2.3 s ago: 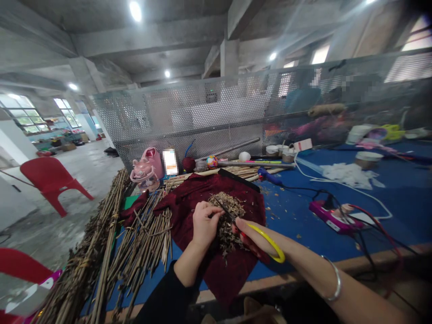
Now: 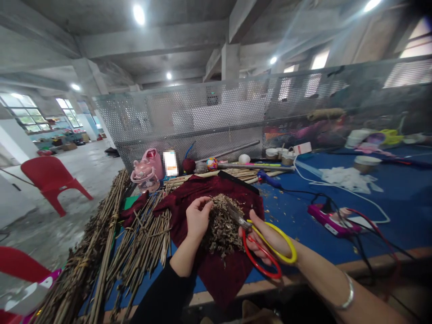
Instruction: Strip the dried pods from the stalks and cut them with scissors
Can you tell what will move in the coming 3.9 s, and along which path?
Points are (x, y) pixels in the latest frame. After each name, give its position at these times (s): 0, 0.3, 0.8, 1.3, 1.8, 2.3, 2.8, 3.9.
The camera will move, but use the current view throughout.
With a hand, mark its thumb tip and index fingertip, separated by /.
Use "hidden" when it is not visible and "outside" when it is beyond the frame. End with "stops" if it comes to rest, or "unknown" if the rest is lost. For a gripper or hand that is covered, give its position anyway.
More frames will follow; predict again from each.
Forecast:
small dried pod sprig: (215, 202) (218, 202) (218, 204) (220, 206) (220, 206) (219, 204) (224, 210) (223, 212)
left hand: (211, 202)/(210, 200) (213, 204)/(214, 202) (214, 204)/(214, 202) (216, 206)/(216, 203) (216, 206)/(215, 206) (215, 204)/(215, 204) (222, 208)/(213, 208) (220, 209)/(211, 210)
right hand: (248, 211)/(239, 234) (247, 213)/(237, 238) (242, 215)/(240, 237) (239, 214)/(235, 236) (241, 217)/(234, 240) (242, 218)/(239, 238) (233, 224)/(237, 237) (230, 228)/(241, 241)

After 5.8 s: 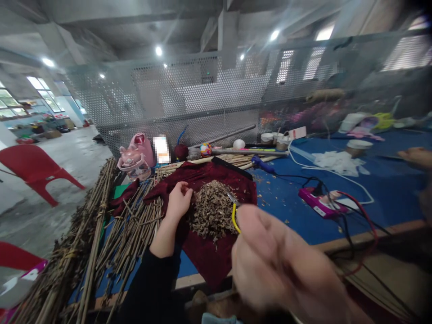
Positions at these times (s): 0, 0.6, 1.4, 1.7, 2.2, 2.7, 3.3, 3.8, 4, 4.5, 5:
scissors with red and yellow handles: (235, 207) (237, 209) (257, 219) (258, 219) (261, 219) (262, 220) (262, 221) (250, 239) (245, 235) (239, 231) (246, 227)
small dried pod sprig: hidden hidden hidden hidden hidden hidden (230, 212) (209, 196) (212, 198) (215, 202) (213, 197)
left hand: (190, 190)/(188, 187) (182, 198)/(185, 195) (202, 199)/(201, 197) (212, 212)/(211, 191) (211, 236)/(209, 233) (236, 227)/(231, 225) (226, 209)/(227, 209) (208, 194)/(207, 193) (210, 197)/(209, 196) (214, 202)/(213, 200) (211, 197)/(211, 198)
right hand: (265, 249)/(252, 256) (242, 218)/(243, 201) (246, 220)/(241, 212) (248, 222)/(243, 213) (251, 222)/(245, 213) (252, 222)/(246, 213) (251, 223)/(246, 214) (245, 226)/(233, 236) (243, 216)/(228, 236) (229, 215)/(224, 229) (235, 224)/(233, 226)

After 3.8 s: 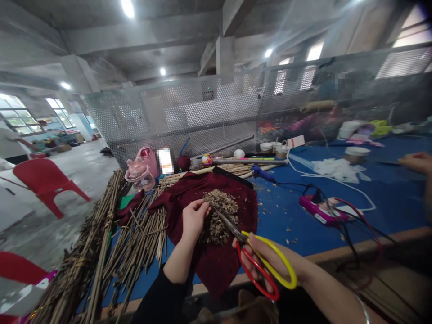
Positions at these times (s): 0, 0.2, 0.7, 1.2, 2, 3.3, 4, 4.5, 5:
scissors with red and yellow handles: (248, 245) (243, 241) (239, 238) (244, 232) (247, 235) (285, 214) stops
maroon cloth: (213, 231) (213, 231) (213, 231) (213, 231) (213, 231) (213, 227) (208, 226) (208, 227) (207, 222)
pile of dried pods: (219, 217) (219, 217) (219, 217) (219, 217) (219, 217) (219, 217) (220, 232) (222, 227) (222, 229)
left hand: (210, 202)/(208, 201) (211, 206)/(211, 205) (215, 210)/(215, 208) (212, 206)/(213, 207) (212, 207)/(212, 207) (188, 199)/(186, 200) (211, 192)/(214, 201) (214, 205)/(216, 205) (205, 197)/(208, 197)
right hand: (244, 232)/(234, 244) (242, 223)/(229, 243) (229, 222)/(226, 237) (235, 230)/(233, 233) (231, 229)/(239, 235) (234, 186)/(235, 191) (210, 209)/(209, 213) (218, 206)/(212, 198) (223, 292)/(221, 266)

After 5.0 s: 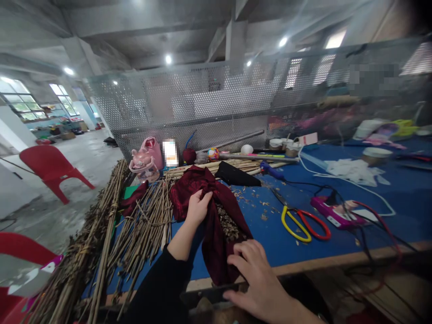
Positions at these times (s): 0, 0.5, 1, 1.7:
maroon cloth: (213, 218) (206, 197) (207, 197) (226, 215)
left hand: (213, 192)/(215, 192) (216, 193)/(218, 194) (227, 208)/(225, 206) (222, 218)/(211, 216)
right hand: (228, 289)/(227, 262) (227, 194)/(222, 191) (223, 185)/(223, 189) (223, 181)/(219, 190)

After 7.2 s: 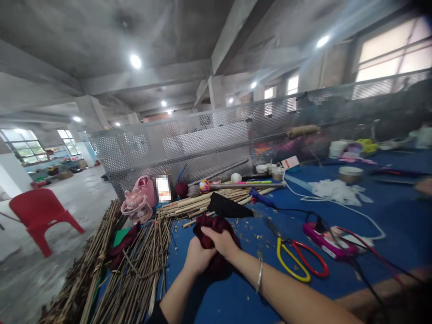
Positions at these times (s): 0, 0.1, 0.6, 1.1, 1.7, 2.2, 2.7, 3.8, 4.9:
maroon cloth: (216, 247) (212, 250) (207, 252) (213, 236) (209, 248) (213, 268) (217, 269) (217, 272) (218, 258)
pile of dried pods: hidden hidden hidden hidden hidden hidden (228, 267) (228, 266) (214, 258)
left hand: (216, 244)/(217, 238) (213, 253)/(213, 244) (203, 270)/(204, 256) (217, 244)/(214, 237) (180, 235)/(178, 232) (199, 269)/(180, 253) (193, 288)/(183, 258) (185, 262)/(178, 261) (191, 216)/(189, 216)
right hand: (202, 226)/(198, 229) (212, 215)/(205, 222) (247, 211)/(243, 212) (218, 257)/(216, 233) (241, 280)/(235, 278) (226, 267)/(221, 253) (255, 237)/(251, 228) (203, 204)/(204, 200) (263, 246)/(263, 249)

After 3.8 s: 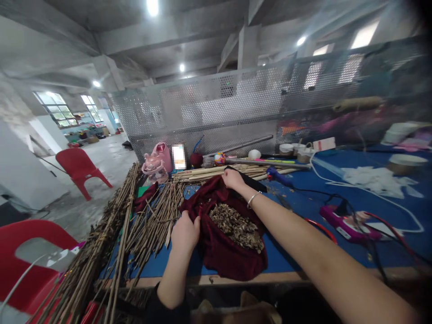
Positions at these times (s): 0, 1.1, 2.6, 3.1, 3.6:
maroon cloth: (224, 229) (226, 220) (234, 229) (227, 233) (230, 220)
pile of dried pods: (235, 227) (222, 219) (224, 226) stops
left hand: (197, 216)/(190, 215) (204, 183)/(202, 183) (203, 186)/(192, 193) (190, 187)/(182, 194) (197, 176)/(197, 177)
right hand: (217, 174)/(219, 171) (272, 217)/(272, 219) (251, 203)/(255, 203) unknown

